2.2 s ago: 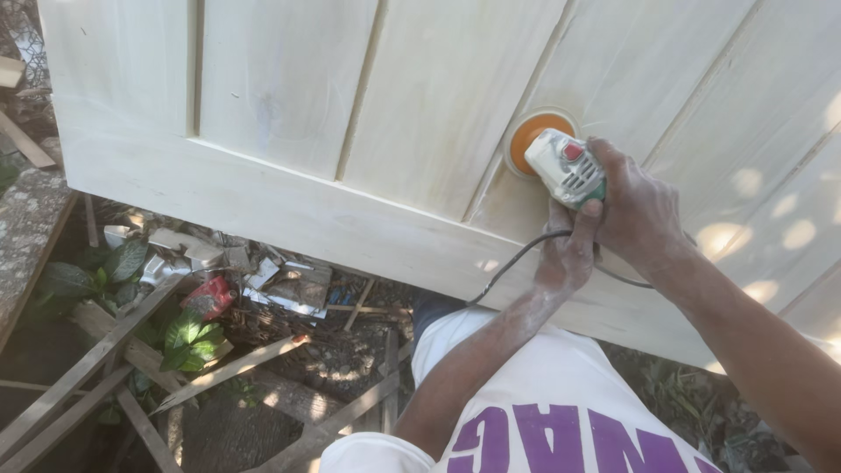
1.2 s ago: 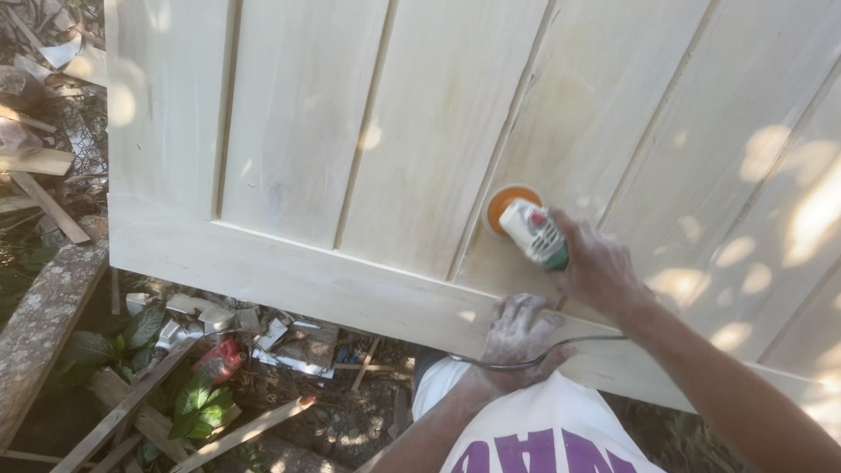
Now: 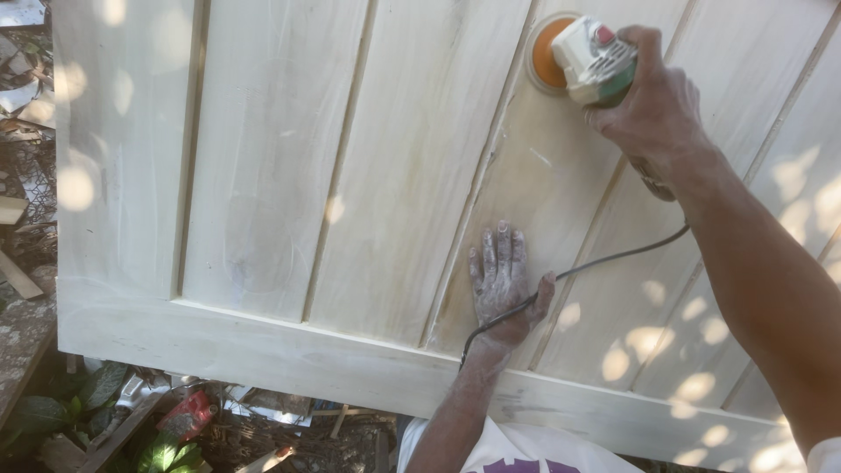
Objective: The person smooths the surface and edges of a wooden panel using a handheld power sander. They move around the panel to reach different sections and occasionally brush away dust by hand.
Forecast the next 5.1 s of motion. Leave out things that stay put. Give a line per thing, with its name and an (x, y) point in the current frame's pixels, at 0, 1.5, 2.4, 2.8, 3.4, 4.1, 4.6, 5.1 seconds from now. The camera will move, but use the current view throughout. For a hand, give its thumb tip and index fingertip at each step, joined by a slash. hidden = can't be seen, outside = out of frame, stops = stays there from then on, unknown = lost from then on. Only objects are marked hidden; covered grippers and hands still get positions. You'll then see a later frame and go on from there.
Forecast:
green and white corded power sander with orange disc: (608, 76) outside outside (733, 22) (671, 173) (650, 285) (616, 250) (553, 380)
left hand: (549, 274)/(514, 234) (551, 265)/(533, 229) (560, 275)/(550, 238) (608, 299)/(605, 263) (670, 355)/(646, 306) (684, 446)/(666, 395) (642, 425)/(624, 384) (562, 442)/(577, 405)
right hand: (589, 113)/(627, 35) outside (672, 38)/outside (691, 63)/outside (652, 200)/(692, 138) (647, 316)/(662, 255) (611, 272)/(631, 221) (560, 397)/(551, 353)

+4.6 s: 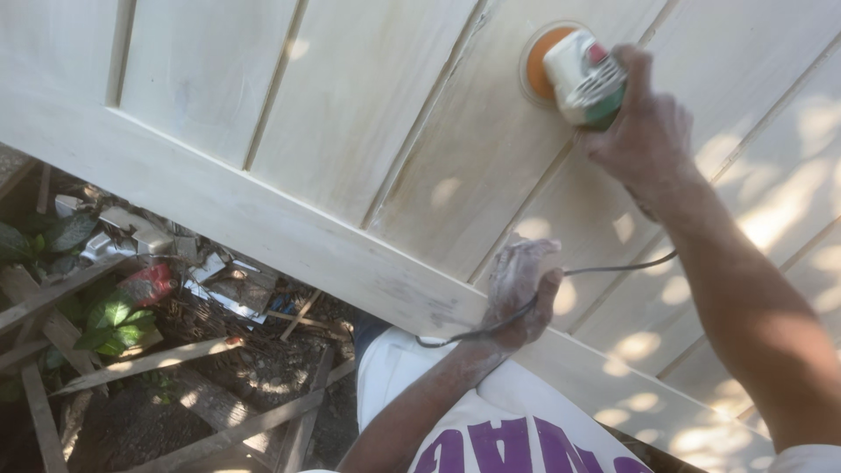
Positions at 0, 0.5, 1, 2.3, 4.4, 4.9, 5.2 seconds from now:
green and white corded power sander with orange disc: (595, 97) (487, 236) (491, 229) (437, 272) hidden (440, 222) (488, 165)
left hand: (557, 272)/(554, 245) (474, 281)/(502, 270) (478, 288)/(501, 269) (424, 303)/(453, 279) (526, 238)/(533, 217) (445, 277)/(401, 243) (479, 245)/(430, 206)
right hand: (582, 131)/(620, 56) (489, 261)/(494, 200) (483, 247)/(496, 199) (437, 287)/(446, 238) unknown

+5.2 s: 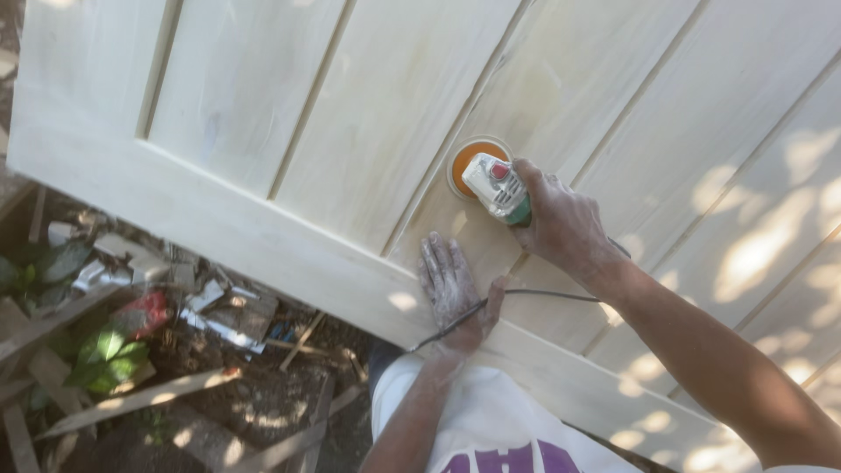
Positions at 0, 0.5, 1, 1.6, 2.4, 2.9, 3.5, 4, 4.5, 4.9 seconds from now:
green and white corded power sander with orange disc: (509, 200) outside (571, 98) (403, 253) (290, 193) (344, 221) (334, 200) (348, 126) (358, 68) outside
left hand: (503, 277)/(450, 241) (570, 206)/(548, 165) (516, 225)/(525, 212) (401, 278)/(411, 260) (290, 216)/(318, 207) (346, 241)/(360, 225) (320, 228)/(354, 212) (332, 221)/(335, 199) (366, 220)/(361, 185) (386, 166)/(381, 134)
right hand: (512, 219)/(522, 159) outside (543, 123)/(577, 57) (402, 272)/(412, 220) (297, 217)/(287, 156) (347, 236)/(349, 186) (341, 221)/(339, 164) (347, 156)/(344, 88) (365, 100)/(364, 23) outside

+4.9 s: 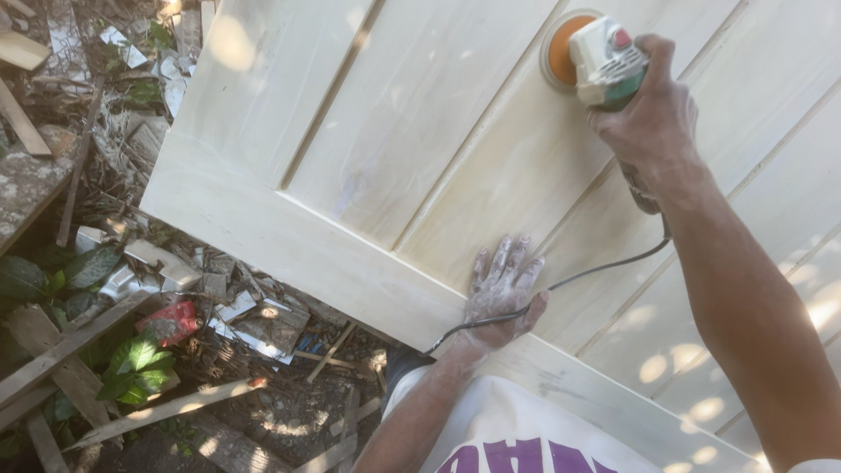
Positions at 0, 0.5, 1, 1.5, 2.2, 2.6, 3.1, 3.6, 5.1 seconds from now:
green and white corded power sander with orange disc: (614, 79) (527, 179) (629, 41) outside outside outside outside outside (698, 103)
left hand: (546, 297)/(538, 261) (543, 289)/(545, 255) (546, 290)/(554, 265) (628, 244)/(633, 222) (524, 249)/(525, 213) (544, 267)/(549, 253) (565, 258)/(567, 243) (562, 262)/(562, 248) (580, 372)/(579, 361)
right hand: (593, 110)/(642, 44) (530, 203)/(545, 135) (613, 80)/outside outside outside outside outside outside (666, 137)/(734, 66)

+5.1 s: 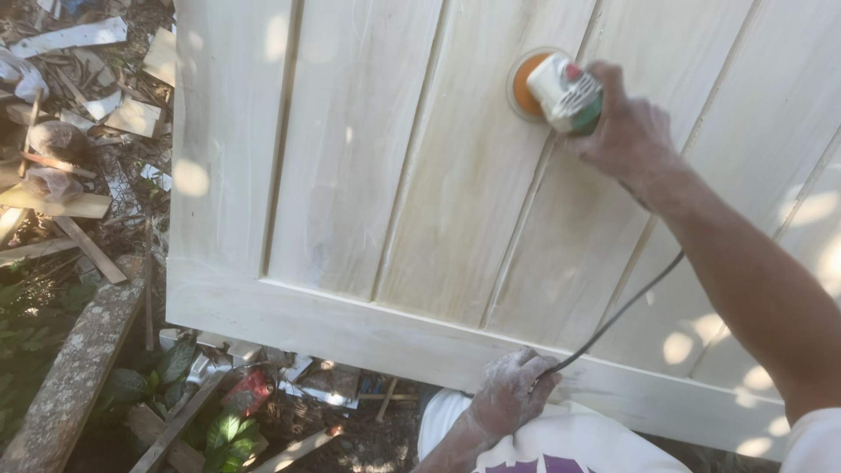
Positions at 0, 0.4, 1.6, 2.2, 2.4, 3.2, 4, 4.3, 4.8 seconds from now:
green and white corded power sander with orange disc: (578, 108) hidden (527, 349) (505, 336) (546, 346) (583, 208) (498, 314) (490, 330) (513, 308)
left hand: (560, 378)/(557, 368) (541, 374)/(545, 369) (541, 377)/(532, 360) (519, 365)/(520, 352) (557, 377)/(550, 366) (557, 360)/(559, 347) (508, 372)/(518, 343) (508, 378)/(516, 355) (541, 368)/(539, 353)

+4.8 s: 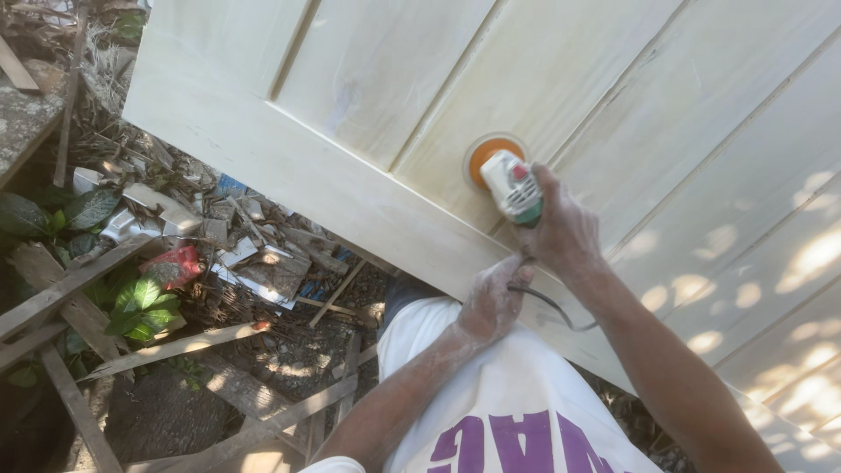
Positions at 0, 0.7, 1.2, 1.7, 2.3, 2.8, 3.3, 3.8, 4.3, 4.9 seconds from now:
green and white corded power sander with orange disc: (519, 201) outside outside (482, 167) (509, 154) (558, 74) outside outside (493, 117) (409, 152)
left hand: (528, 267)/(526, 256) (562, 181)/(569, 150) (533, 212)/(531, 184) (476, 233)/(438, 196) (482, 242)/(443, 202) (514, 191)/(488, 145) (587, 51)/outside (590, 136)/(601, 113) (489, 175)/(497, 154) (411, 189)/(423, 192)
right hand: (516, 221)/(541, 162) outside outside (489, 192)/(498, 128) (510, 179)/(533, 112) (555, 105)/(585, 31) outside outside (485, 154)/(513, 62) (393, 175)/(417, 110)

